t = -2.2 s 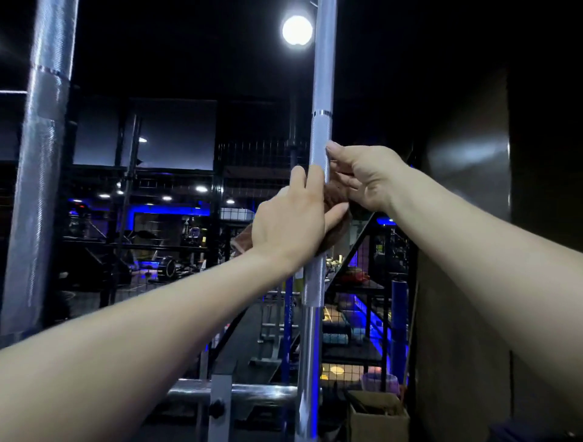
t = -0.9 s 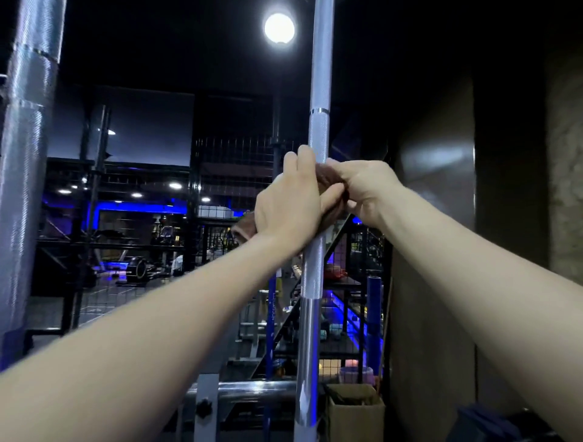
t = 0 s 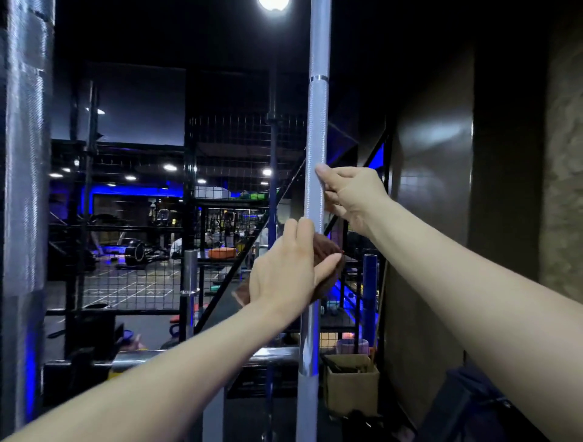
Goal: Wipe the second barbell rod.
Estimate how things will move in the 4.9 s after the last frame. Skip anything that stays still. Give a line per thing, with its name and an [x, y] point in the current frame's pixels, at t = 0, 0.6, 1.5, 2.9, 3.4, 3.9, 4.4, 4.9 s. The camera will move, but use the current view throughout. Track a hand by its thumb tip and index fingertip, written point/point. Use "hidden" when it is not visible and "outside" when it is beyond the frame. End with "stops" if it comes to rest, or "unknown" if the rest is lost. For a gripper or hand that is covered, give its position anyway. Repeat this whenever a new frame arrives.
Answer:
brown cleaning cloth: [312, 266] [314, 257] [314, 293] [315, 325] [313, 381] [310, 400] [309, 412] [310, 409]
left hand: [341, 251]/[308, 236] [342, 233]/[308, 218] [337, 272]/[302, 259] [332, 312]/[297, 296] [334, 357]/[298, 347] [335, 373]/[300, 363] [336, 382]/[300, 372] [336, 377]/[296, 365]
right hand: [313, 166]/[315, 181] [313, 184]/[316, 192] [316, 229]/[320, 237] [311, 286]/[314, 287] [315, 286]/[314, 289] [320, 286]/[316, 297] [321, 288]/[315, 296] [320, 299]/[317, 316]

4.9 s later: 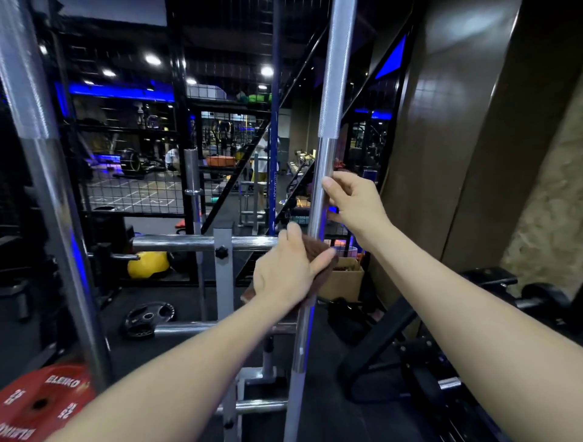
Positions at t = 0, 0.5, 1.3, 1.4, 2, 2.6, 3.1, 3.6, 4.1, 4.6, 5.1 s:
brown cleaning cloth: [310, 266] [316, 287] [309, 286] [309, 311] [309, 311] [313, 281] [313, 280] [302, 346] [269, 297] [316, 293] [330, 296]
left hand: [334, 243]/[298, 235] [334, 263]/[299, 261] [330, 271]/[297, 268] [328, 295]/[295, 295] [331, 289]/[296, 290] [330, 264]/[298, 265] [333, 264]/[298, 262] [324, 325]/[292, 318] [277, 252]/[252, 254] [327, 264]/[306, 258] [335, 263]/[310, 249]
right hand: [324, 178]/[321, 193] [320, 202]/[317, 212] [314, 212]/[310, 217] [316, 213]/[310, 217] [317, 211]/[315, 218] [316, 212]/[314, 221] [314, 237]/[316, 244] [315, 237]/[310, 240] [314, 239]/[314, 248] [322, 240]/[320, 249] [325, 239]/[327, 250]

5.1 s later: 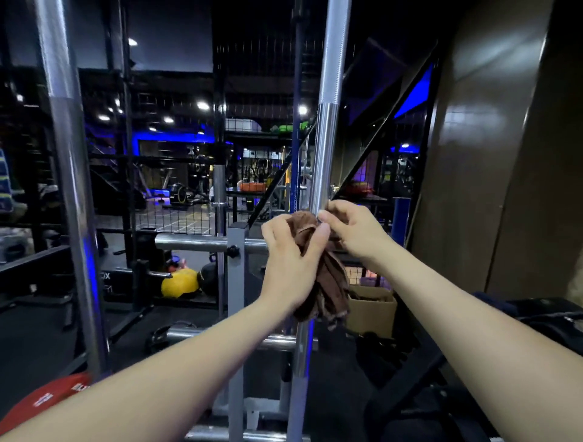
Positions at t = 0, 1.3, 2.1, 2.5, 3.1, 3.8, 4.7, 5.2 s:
brown cleaning cloth: [321, 269] [322, 240] [311, 258] [305, 266] [311, 239] [311, 284] [309, 306] [311, 331]

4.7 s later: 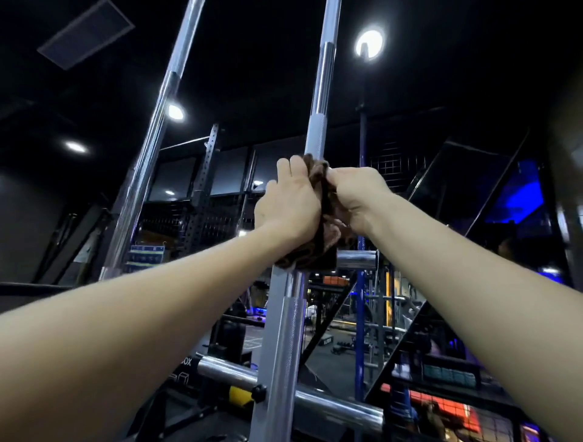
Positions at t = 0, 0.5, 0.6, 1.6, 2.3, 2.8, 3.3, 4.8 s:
brown cleaning cloth: [319, 223] [319, 254] [309, 302] [310, 325] [298, 348] [292, 380] [292, 400] [288, 428]
left hand: [314, 176]/[299, 176] [314, 202]/[300, 198] [313, 251]/[297, 243] [311, 273]/[291, 259] [314, 293]/[288, 283] [299, 316]/[273, 306] [301, 335]/[276, 321] [290, 357]/[270, 345]
right hand: [318, 175]/[314, 181] [317, 178]/[315, 187] [314, 182]/[312, 189] [301, 217]/[303, 217] [299, 224]/[297, 228] [295, 228]/[294, 230] [297, 257]/[300, 254] [298, 310]/[289, 326]

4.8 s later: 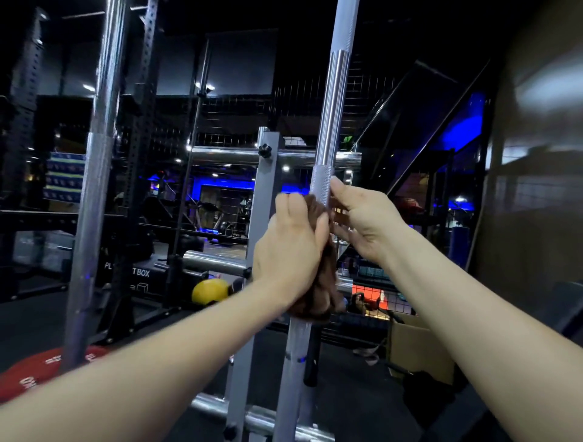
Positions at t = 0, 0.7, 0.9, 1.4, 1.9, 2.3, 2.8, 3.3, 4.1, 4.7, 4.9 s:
brown cleaning cloth: [321, 264] [310, 313] [322, 241] [315, 295] [307, 317] [298, 351] [313, 297] [313, 314] [299, 371] [299, 379] [314, 354]
left hand: [325, 212]/[301, 208] [316, 263]/[295, 262] [322, 180]/[298, 182] [318, 236]/[297, 237] [318, 258]/[293, 254] [310, 308]/[292, 301] [312, 246]/[290, 240] [310, 261]/[285, 261] [306, 307]/[284, 300] [305, 314]/[284, 313] [310, 298]/[286, 291]
right hand: [325, 179]/[317, 193] [323, 200]/[318, 208] [324, 191]/[318, 216] [320, 207]/[313, 222] [313, 210]/[311, 223] [317, 213]/[311, 226] [317, 213]/[313, 227] [310, 207]/[313, 233] [311, 242]/[314, 251] [309, 271]/[308, 284] [310, 271]/[307, 281]

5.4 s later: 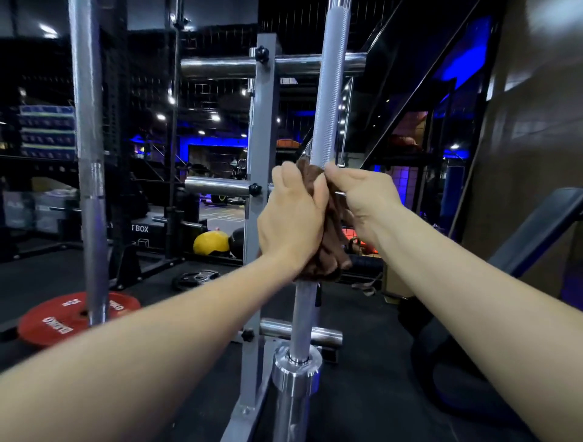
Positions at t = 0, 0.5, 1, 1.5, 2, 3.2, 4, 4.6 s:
brown cleaning cloth: [326, 228] [325, 241] [325, 250] [320, 262] [316, 287] [344, 296] [348, 242] [321, 267]
left hand: [322, 172]/[299, 176] [317, 188]/[299, 190] [318, 198]/[298, 201] [317, 215]/[297, 217] [313, 238]/[294, 241] [293, 230]/[318, 248] [319, 286]/[312, 274] [298, 283]/[318, 273]
right hand: [322, 166]/[319, 171] [318, 185]/[312, 192] [318, 199]/[316, 196] [318, 207]/[316, 206] [318, 215]/[315, 214] [326, 267]/[328, 217] [338, 214]/[354, 179] [311, 257]/[298, 225]

